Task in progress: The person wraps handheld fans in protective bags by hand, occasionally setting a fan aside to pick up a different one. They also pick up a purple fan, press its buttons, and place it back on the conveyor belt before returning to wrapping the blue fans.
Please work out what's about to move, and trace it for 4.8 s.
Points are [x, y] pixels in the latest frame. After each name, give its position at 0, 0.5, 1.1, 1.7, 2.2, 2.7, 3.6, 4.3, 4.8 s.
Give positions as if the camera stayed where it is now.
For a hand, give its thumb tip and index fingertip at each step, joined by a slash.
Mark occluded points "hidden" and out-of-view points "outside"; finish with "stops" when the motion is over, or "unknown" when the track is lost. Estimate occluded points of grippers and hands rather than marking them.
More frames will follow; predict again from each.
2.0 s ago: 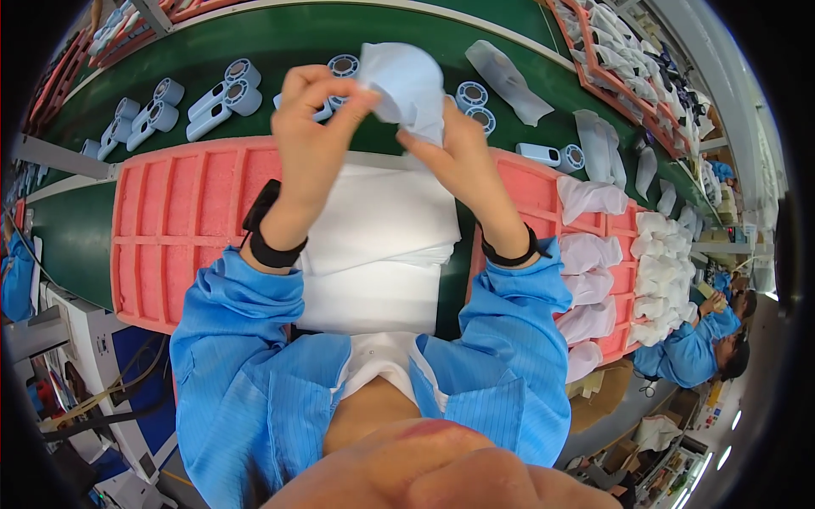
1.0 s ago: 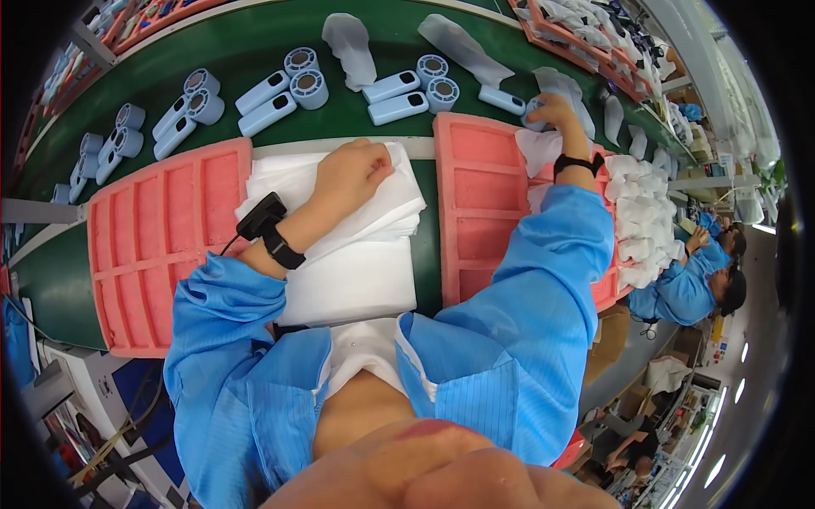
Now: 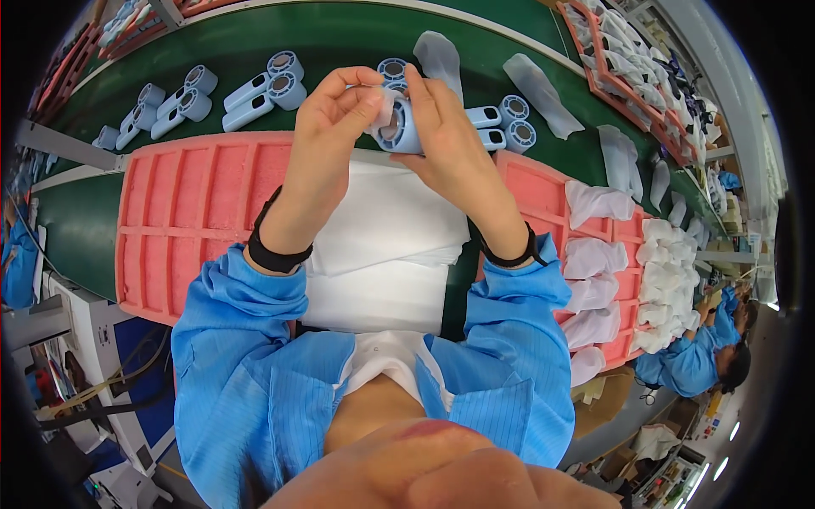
light blue handheld fan: [400, 125] [426, 120] [391, 102] [429, 70] [543, 87] stops
light blue handheld fan: [499, 113] [499, 113] [499, 113] [499, 113] [499, 113] [541, 124] [435, 110] [444, 103] [460, 86]
white translucent protective bag: [383, 112] [407, 100] [392, 92] [425, 66] [542, 84] stops
white translucent protective bag: hidden hidden hidden hidden [426, 214] [427, 213] [406, 94] [456, 82] [491, 78]
left hand: [384, 98]/[386, 83] [411, 148]/[440, 128] [406, 136]/[409, 82] [390, 98]/[372, 82] [466, 196]/[455, 179] [446, 193]/[435, 185] [386, 89]/[390, 99] [426, 132]/[428, 84] [421, 123]/[406, 95]
right hand: [403, 150]/[404, 74] [410, 139]/[412, 77] [410, 135]/[432, 68] [416, 127]/[432, 99] [509, 93]/[524, 87] [544, 127]/[549, 105] [433, 146]/[437, 93] [427, 146]/[454, 85] [429, 132]/[443, 98]

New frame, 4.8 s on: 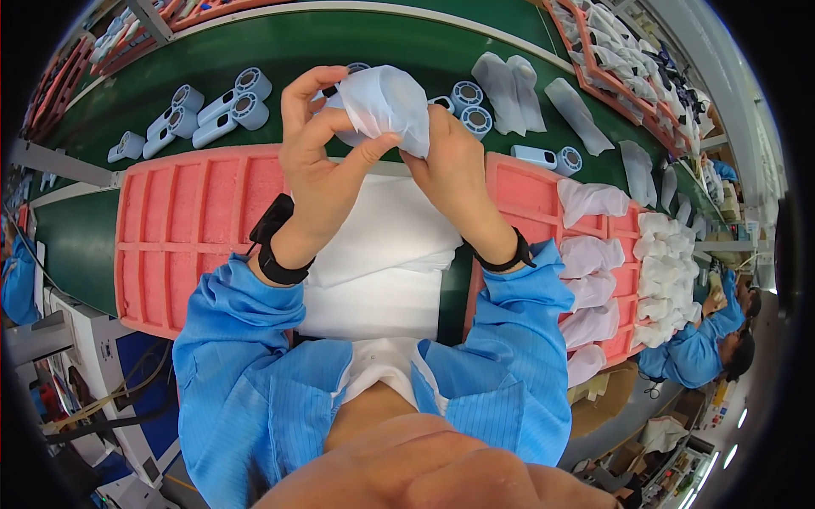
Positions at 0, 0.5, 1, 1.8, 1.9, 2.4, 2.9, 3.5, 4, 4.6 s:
light blue handheld fan: [386, 108] [410, 47] [382, 63] stops
light blue handheld fan: [548, 159] [548, 159] [543, 149] [390, 125] [389, 133] [470, 150] [397, 139] [443, 163] [377, 126] [363, 129]
white translucent protective bag: [386, 106] [408, 45] [382, 63] stops
white translucent protective bag: hidden [383, 219] [387, 216] [288, 116] [325, 83] [351, 148] [335, 120] [357, 163] [362, 118] [362, 120]
left hand: [392, 135]/[374, 107] [410, 154]/[400, 139] [415, 193]/[403, 184] [333, 92]/[340, 92] [313, 81]/[323, 82] [341, 106]/[346, 108] [337, 113]/[341, 116] [337, 110]/[341, 121] [348, 114]/[344, 119] [369, 131]/[363, 82]
right hand: [408, 140]/[419, 105] [397, 82]/[415, 71] [555, 163]/[557, 152] [419, 155]/[412, 89] [423, 156]/[415, 95] [489, 169]/[526, 112] [438, 163]/[442, 106] [470, 193]/[484, 148] [397, 146]/[382, 101] [384, 144]/[384, 79]

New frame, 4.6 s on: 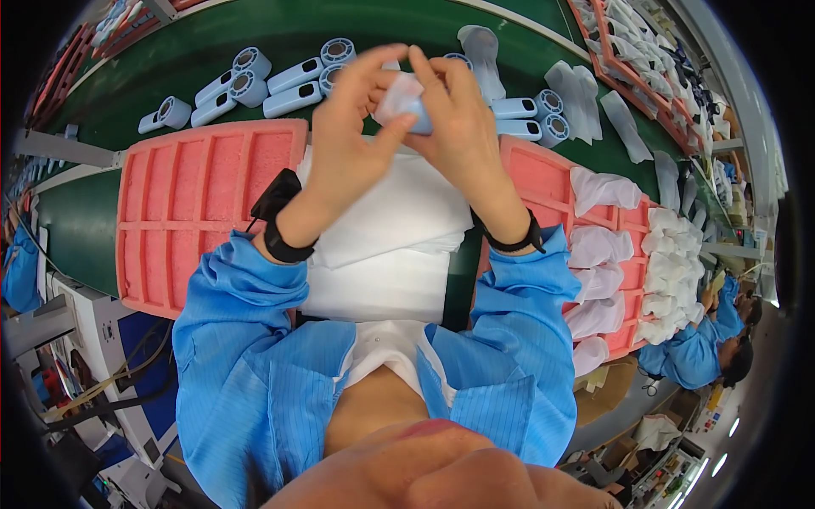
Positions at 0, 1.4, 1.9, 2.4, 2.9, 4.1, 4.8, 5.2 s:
light blue handheld fan: [413, 109] [401, 102] [448, 52] stops
light blue handheld fan: [531, 107] [531, 107] [531, 107] [594, 129] [606, 165] [440, 161] [426, 164] [434, 173]
white translucent protective bag: [401, 99] [401, 102] [448, 52] stops
white translucent protective bag: hidden [407, 210] [407, 210] [440, 209] [423, 197] [390, 127] [385, 90] [378, 84]
left hand: [408, 111]/[406, 62] [364, 64]/[347, 57] [468, 194]/[463, 178] [456, 181]/[451, 175] [440, 150]/[433, 148] [367, 86]/[380, 88] [369, 89]/[373, 85] [364, 83]/[374, 80]
right hand: [416, 125]/[424, 60] [425, 136]/[430, 106] [488, 68]/[493, 64] [585, 119]/[592, 94] [577, 140]/[597, 76] [465, 164]/[447, 98] [456, 166]/[435, 88] [483, 167]/[457, 88]

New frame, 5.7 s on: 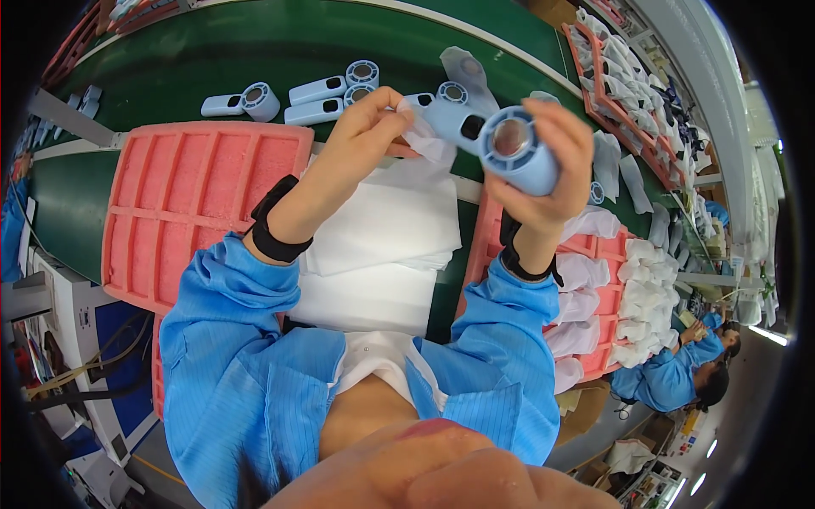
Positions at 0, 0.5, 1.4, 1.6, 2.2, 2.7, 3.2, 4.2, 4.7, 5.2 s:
light blue handheld fan: [490, 136] [445, 141] [415, 106] [434, 116] [432, 79] [427, 69] [480, 79] stops
light blue handheld fan: [593, 193] [593, 193] [593, 193] [593, 193] [593, 193] [593, 193] [593, 193] [619, 186] [497, 188] [545, 190]
white translucent protective bag: [429, 137] [408, 136] [412, 104] [435, 116] [432, 77] [426, 66] [480, 79] stops
white translucent protective bag: hidden hidden hidden hidden hidden [410, 220] [410, 220] [411, 210] [383, 211] [394, 203]
left hand: [408, 110]/[416, 116] [406, 117]/[403, 119] [415, 153]/[429, 132] [401, 152]/[412, 108] [413, 99]/[396, 70] [391, 68]/[378, 56] [472, 213]/[464, 200] [437, 185]/[430, 179] [416, 180]/[410, 171] [422, 174]/[415, 168]
right hand: [493, 156]/[556, 111] [446, 160]/[463, 111] [408, 130]/[436, 65] [410, 133]/[452, 82] [443, 126]/[462, 95] [446, 114]/[458, 106] [589, 129]/[589, 130] [622, 180]/[633, 181] [510, 192]/[530, 164] [552, 191]/[570, 160]

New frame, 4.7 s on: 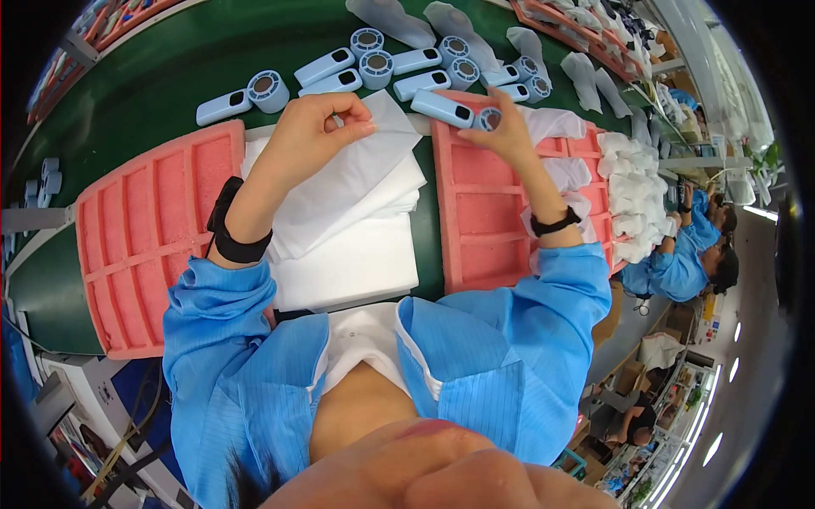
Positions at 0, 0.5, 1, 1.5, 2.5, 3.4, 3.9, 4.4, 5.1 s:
light blue handheld fan: [458, 113] [513, 93] [396, 84] [507, 82] [400, 71] [388, 78] [362, 80] [378, 66] [380, 44]
white translucent protective bag: [346, 172] [356, 159] [327, 60] [365, 105] [360, 49] [333, 71] [324, 55] [355, 66] [379, 42]
left hand: [372, 130]/[362, 124] [375, 122]/[366, 119] [308, 56]/[318, 63] [357, 65]/[359, 73] [357, 48]/[348, 44] [342, 68]/[336, 67] [305, 46]/[313, 50] [392, 110]/[412, 75] [371, 64]/[340, 25]
right hand: [473, 118]/[486, 85] [517, 105]/[527, 72] [402, 122]/[402, 39] [534, 117]/[577, 76] [404, 86]/[391, 39] [376, 97]/[386, 45] [353, 100]/[364, 41] [377, 87]/[387, 30] [392, 99]/[388, 47]

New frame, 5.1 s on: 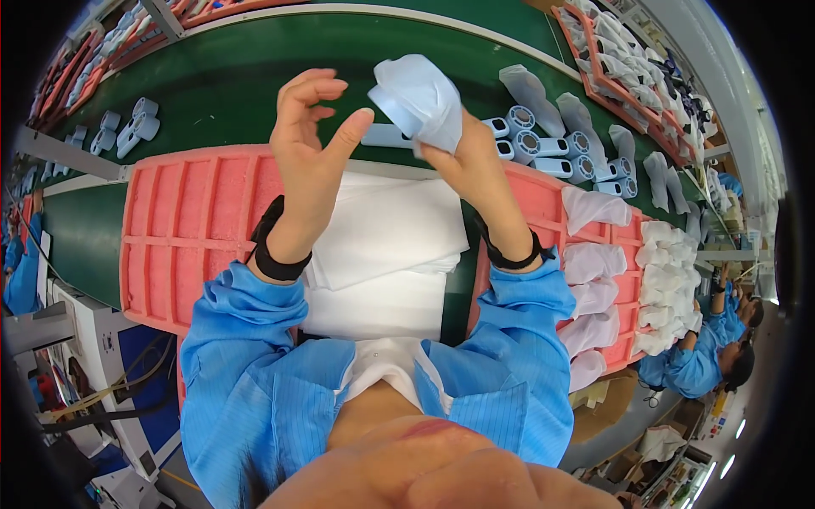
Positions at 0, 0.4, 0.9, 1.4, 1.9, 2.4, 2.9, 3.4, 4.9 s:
light blue handheld fan: [418, 102] [419, 88] [424, 89] [452, 97] stops
light blue handheld fan: [390, 136] [390, 136] [390, 136] [426, 139] [434, 129] [227, 165] [243, 161] stops
light blue handheld fan: [613, 171] [613, 171] [613, 171] [608, 161] [609, 158] [611, 155] [612, 152] [642, 153] [251, 272]
light blue handheld fan: [509, 123] [509, 123] [509, 123] [509, 123] [509, 123] [509, 123] [538, 128] [548, 120] [188, 182]
light blue handheld fan: [516, 148] [516, 148] [516, 148] [516, 148] [516, 148] [516, 148] [536, 150] [554, 137] [237, 180]
white translucent protective bag: [418, 99] [419, 87] [424, 89] [452, 97] stops
left hand: [386, 130]/[361, 90] [390, 114]/[374, 107] [465, 212]/[466, 195] [470, 155]/[479, 133] [461, 140]/[465, 124] [264, 163]/[258, 139] [527, 155]/[535, 134] [534, 154]/[541, 132] [183, 194]/[170, 187]
right hand: [414, 160]/[415, 110] [428, 139]/[451, 119] [467, 103]/[481, 91] [612, 176]/[622, 177] [602, 153]/[608, 159] [587, 159]/[593, 159] [599, 164]/[606, 168] [628, 156]/[633, 147] [579, 148]/[587, 155]

